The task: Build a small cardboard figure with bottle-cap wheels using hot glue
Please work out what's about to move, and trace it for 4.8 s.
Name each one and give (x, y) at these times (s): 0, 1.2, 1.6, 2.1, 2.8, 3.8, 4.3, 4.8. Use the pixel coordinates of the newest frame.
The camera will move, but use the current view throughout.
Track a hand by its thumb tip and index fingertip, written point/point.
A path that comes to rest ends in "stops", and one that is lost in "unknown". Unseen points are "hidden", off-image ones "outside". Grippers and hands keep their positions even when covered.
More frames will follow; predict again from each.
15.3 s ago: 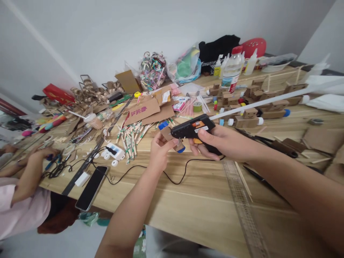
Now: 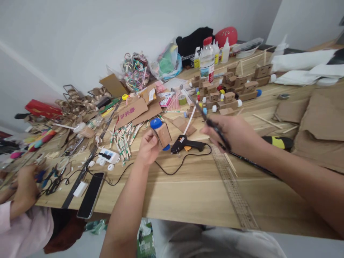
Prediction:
cardboard body with blue bottle-cap wheels: (162, 134) (158, 140) (161, 138) (159, 133) (167, 132) (168, 132) (164, 130) (167, 133)
black-handled scissors: (209, 122) (199, 129) (204, 126) (203, 128) (195, 134) (213, 120) (197, 137) (192, 134)
left hand: (157, 138)/(160, 130) (156, 146)/(156, 135) (160, 144)/(159, 134) (160, 138)/(159, 132) (169, 136)/(167, 131) (171, 134)/(168, 131) (159, 129)/(161, 124) (160, 130)/(165, 124)
right hand: (189, 125)/(207, 136) (186, 131)/(207, 137) (189, 128)/(206, 138) (199, 135)/(205, 137) (191, 141)/(200, 138) (197, 123)/(209, 127) (190, 143)/(196, 141) (188, 142)/(199, 136)

